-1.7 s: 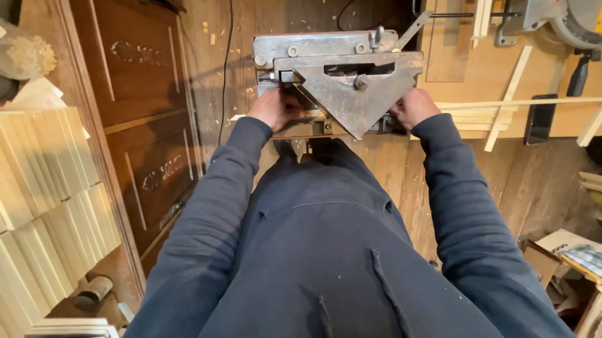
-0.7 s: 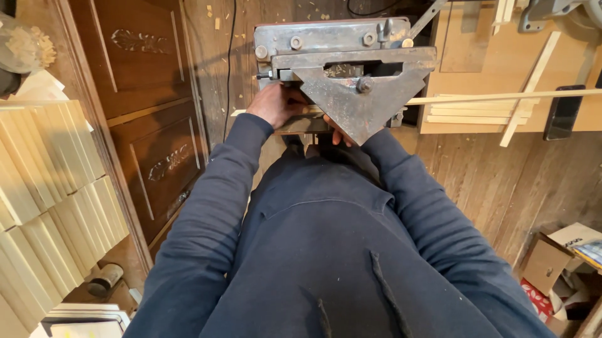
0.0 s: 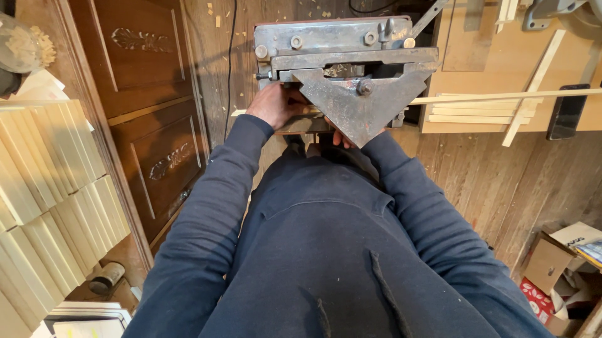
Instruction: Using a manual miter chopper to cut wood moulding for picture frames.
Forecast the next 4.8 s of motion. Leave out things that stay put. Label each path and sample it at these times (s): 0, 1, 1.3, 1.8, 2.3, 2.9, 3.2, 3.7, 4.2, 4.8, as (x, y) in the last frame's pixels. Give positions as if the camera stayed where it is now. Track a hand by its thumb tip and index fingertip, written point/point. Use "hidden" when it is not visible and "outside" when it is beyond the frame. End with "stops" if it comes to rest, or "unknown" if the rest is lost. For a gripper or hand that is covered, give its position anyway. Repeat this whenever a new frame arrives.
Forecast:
long wood moulding strip: (451, 99) (447, 100) (448, 99) (447, 99) (446, 100) (450, 101) (441, 108) (398, 120) (414, 118) (455, 94)
short wood moulding piece: (309, 109) (307, 108) (308, 108) (307, 108) (301, 110) (294, 108) (278, 110) (269, 113) (271, 110) (291, 103)
left hand: (304, 109)/(305, 102) (305, 109)/(303, 100) (306, 108)/(302, 98) (304, 108)/(304, 99) (303, 108)/(303, 99) (306, 104)/(297, 96) (231, 83)/(228, 78) (234, 120)/(225, 110) (206, 107)/(204, 99) (283, 106)/(289, 100)
right hand: (349, 107)/(330, 119) (325, 140)/(335, 132) (324, 118)/(327, 121) (324, 116)/(325, 121) (310, 141)/(318, 105) (300, 126)/(316, 100) (301, 133)/(311, 100) (295, 138)/(302, 103) (299, 137)/(308, 102) (296, 133)/(311, 101)

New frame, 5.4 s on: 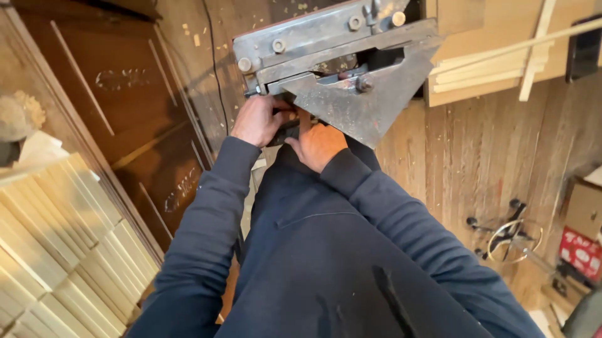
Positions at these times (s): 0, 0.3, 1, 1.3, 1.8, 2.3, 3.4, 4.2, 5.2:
long wood moulding strip: (466, 60) (466, 66) (463, 65) (454, 68) (446, 67) (445, 68) (446, 69) (453, 62) (503, 68)
short wood moulding piece: (293, 114) (293, 114) (293, 115) (290, 118) (289, 116) (287, 119) (286, 118) (289, 115) (221, 155)
left hand: (289, 116)/(291, 109) (292, 114)/(287, 106) (292, 114)/(288, 108) (279, 119)/(267, 116) (251, 128)/(252, 130) (249, 130)/(252, 130) (250, 130)/(253, 131) (267, 126)/(249, 125) (238, 185)/(257, 192)
right hand: (288, 139)/(308, 101) (286, 144)/(312, 104) (286, 142)/(307, 109) (287, 141)/(310, 101) (288, 140)/(311, 102) (290, 141)/(310, 105) (288, 140)/(308, 104) (289, 141)/(310, 106) (290, 145)/(292, 138)

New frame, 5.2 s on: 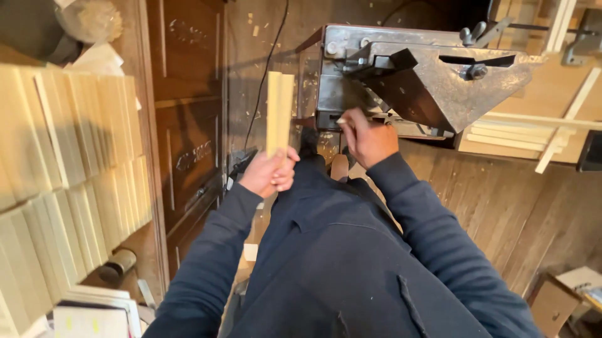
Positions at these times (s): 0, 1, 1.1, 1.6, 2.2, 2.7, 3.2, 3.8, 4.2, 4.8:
short wood moulding piece: (274, 113) (380, 194) (379, 197) (378, 194) (395, 194) (389, 202) (368, 205) (326, 191) (332, 190) (354, 183)
short wood moulding piece: (286, 115) (394, 206) (393, 209) (388, 209) (407, 210) (395, 215) (386, 212) (472, 148) (490, 135) (570, 3)
left hand: (280, 146)/(294, 159) (377, 214)/(378, 200) (377, 216)/(380, 202) (372, 216)/(377, 202) (377, 215)/(375, 194) (373, 218)/(374, 205) (349, 211)/(348, 200) (305, 194)/(303, 191) (309, 196)/(307, 192) (338, 195)/(335, 190)
right hand: (343, 122)/(347, 115) (391, 176)/(385, 180) (389, 176)/(383, 180) (390, 174)/(383, 176) (403, 186)/(395, 181) (403, 181)/(399, 176) (396, 196)/(399, 194) (452, 180)/(451, 179) (462, 171)/(463, 170) (541, 37)/(539, 36)

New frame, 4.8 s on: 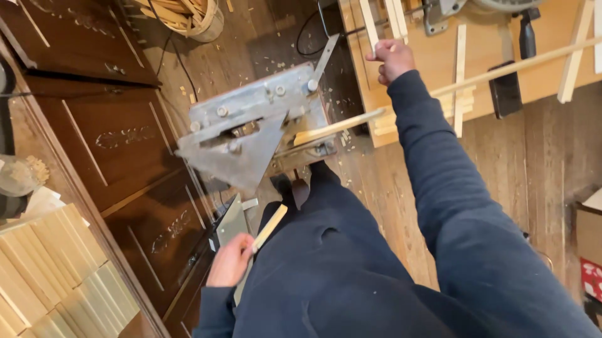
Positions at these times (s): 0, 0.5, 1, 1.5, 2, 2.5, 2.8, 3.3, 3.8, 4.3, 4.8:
long wood moulding strip: (461, 85) (461, 85) (423, 93) (435, 94) (433, 96) (435, 94) (444, 87) (456, 86) (479, 76) (466, 74) (462, 75)
short wood moulding piece: (267, 230) (284, 210) (335, 161) (342, 135) (340, 139) (340, 139) (337, 144) (339, 141) (339, 144) (333, 137) (327, 136)
short wood moulding piece: (370, 21) (345, 25) stops
left hand: (253, 247)/(252, 243) (266, 226)/(268, 220) (310, 165)/(312, 150) (317, 140)/(312, 132) (313, 137)/(313, 133) (315, 141)/(314, 135) (316, 144)/(315, 121) (316, 147)/(314, 138) (316, 144)/(309, 135) (316, 145)/(309, 136) (306, 140)/(308, 136)
right hand: (380, 45)/(378, 45) (388, 41)/(386, 43) (344, 111)/(344, 111) (344, 123)/(348, 124) (343, 122)/(345, 121) (338, 122)/(341, 122) (335, 122)/(347, 129) (333, 125)/(345, 130) (354, 126)/(350, 131) (344, 125)/(331, 123) (331, 122)/(349, 129)

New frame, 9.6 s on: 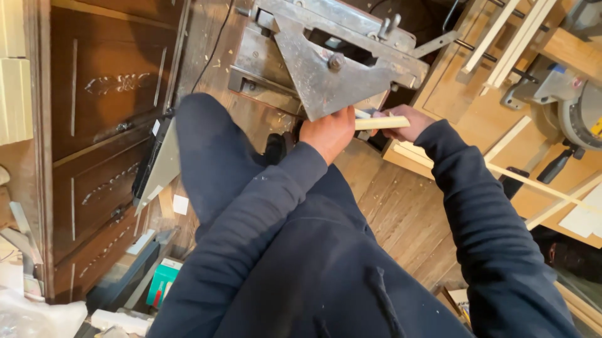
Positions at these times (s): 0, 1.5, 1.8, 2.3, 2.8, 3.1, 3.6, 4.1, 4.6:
long wood moulding strip: (494, 168) (410, 287) (389, 236) (385, 138) (373, 134) (369, 130) (373, 129) (376, 127) (362, 124)
short wood moulding piece: (373, 123) (310, 202) (249, 153) (214, 53) (178, 94) (201, 112) (217, 115) (225, 65) (246, 72)
left hand: (344, 116)/(342, 111) (287, 187)/(288, 182) (224, 146)/(229, 143) (192, 64)/(200, 59) (201, 109)/(209, 107) (217, 133)/(221, 133) (217, 125)/(231, 131) (202, 63)/(210, 58) (217, 61)/(226, 62)
right hand: (378, 114)/(381, 134) (343, 194)/(340, 203) (292, 172)/(295, 174) (352, 124)/(347, 109) (333, 129)/(335, 105) (336, 134)/(340, 123) (332, 126)/(340, 110) (337, 127)/(345, 108) (329, 118)/(333, 100)

